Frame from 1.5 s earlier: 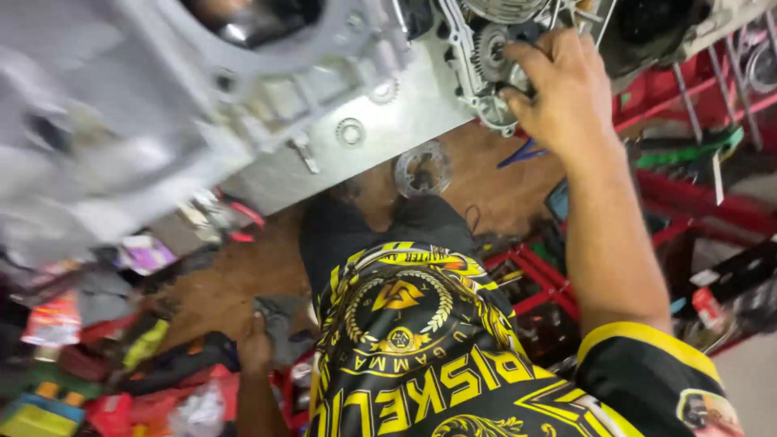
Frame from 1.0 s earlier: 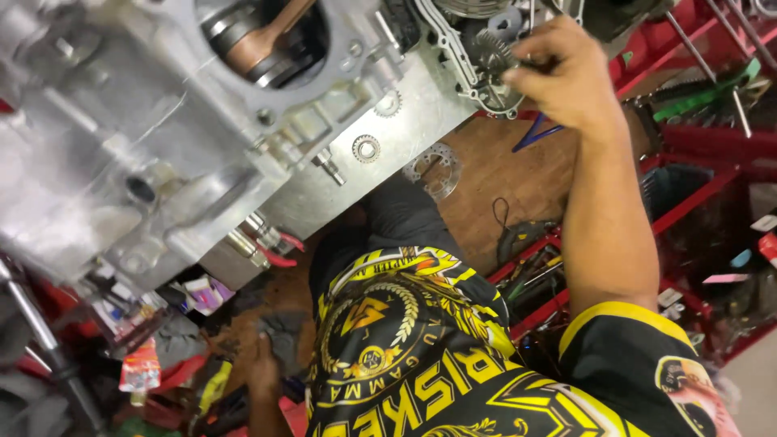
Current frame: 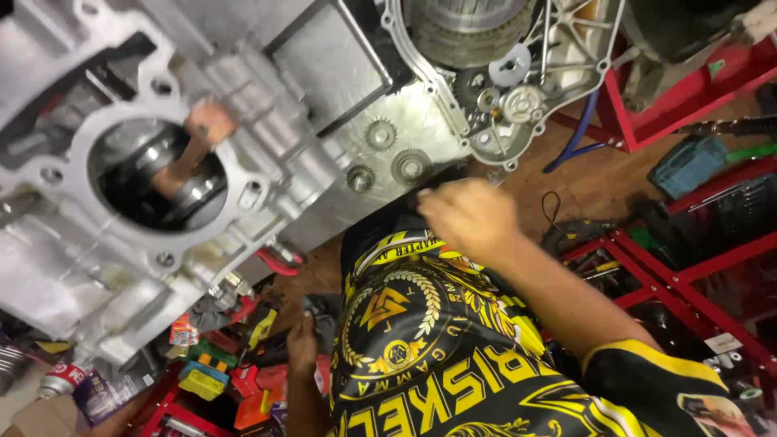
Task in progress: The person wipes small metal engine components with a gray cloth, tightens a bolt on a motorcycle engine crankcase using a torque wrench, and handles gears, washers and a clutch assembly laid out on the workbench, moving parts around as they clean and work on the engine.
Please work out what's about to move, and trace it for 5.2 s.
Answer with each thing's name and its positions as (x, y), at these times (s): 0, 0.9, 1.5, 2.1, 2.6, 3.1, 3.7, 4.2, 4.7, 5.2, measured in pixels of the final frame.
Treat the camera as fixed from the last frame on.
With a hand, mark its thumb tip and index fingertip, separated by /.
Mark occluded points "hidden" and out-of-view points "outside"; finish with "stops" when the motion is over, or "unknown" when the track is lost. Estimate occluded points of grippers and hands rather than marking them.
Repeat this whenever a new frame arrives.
gray cloth: (322, 318) (352, 324) (355, 322) (361, 335) (330, 329) (326, 328) (332, 312) (353, 283) (354, 293) (354, 300)
round metal clutch assembly: (467, 24) outside (456, 85) (457, 180) (293, 252) (309, 241) (327, 240) stops
large black gear: (471, 86) (471, 86) (471, 86) (471, 86) (471, 86) (471, 86) (471, 86) (471, 86) (472, 100) (552, 43)
left hand: (307, 312)/(312, 313) (340, 321)/(353, 328) (343, 320)/(352, 319) (346, 321)/(352, 319) (316, 319)/(320, 318) (308, 317)/(317, 317) (323, 306)/(327, 306) (334, 279)/(342, 279) (340, 288)/(341, 284) (345, 296)/(347, 298)
right hand: (430, 193)/(442, 204) (486, 30)/outside unknown

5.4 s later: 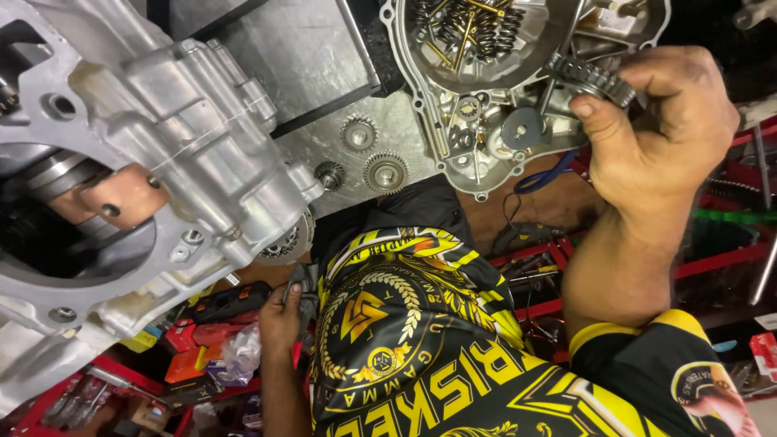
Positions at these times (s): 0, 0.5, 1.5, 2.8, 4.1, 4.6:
large black gear: (594, 80) (467, 41) outside stops
flat gray disc washer: (522, 127) (522, 127) (537, 123) outside stops
left hand: (296, 287)/(299, 286) (299, 290)/(302, 289) (305, 289)/(308, 294) (307, 287)/(309, 299) (304, 282)/(301, 287) (306, 284)/(301, 293)
right hand: (577, 98)/(621, 82) (503, 45)/(509, 39) (531, 136)/(540, 145) (560, 100)/(568, 107) (578, 58)/(604, 60) (536, 78)/(570, 83)

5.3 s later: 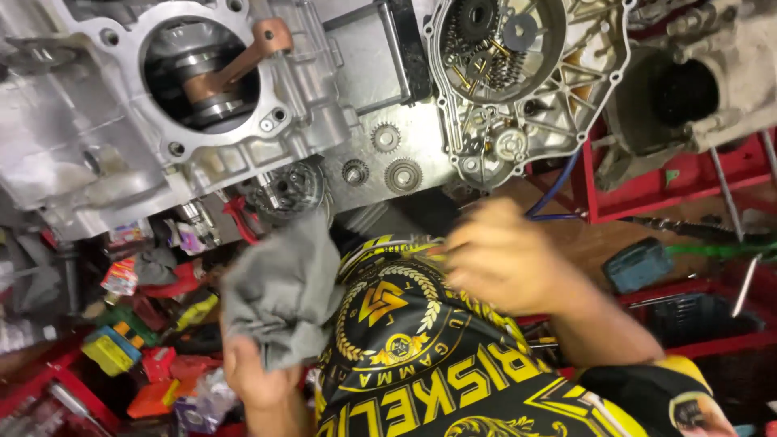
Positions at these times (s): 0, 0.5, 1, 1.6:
gray cloth: (283, 291) (259, 359) (189, 390) outside
left hand: (250, 322)/(263, 306) (221, 343)/(231, 336) (162, 395)/(205, 352) outside
right hand: (451, 275)/(455, 265) (269, 366)/(283, 334) (206, 411)/(221, 362) outside

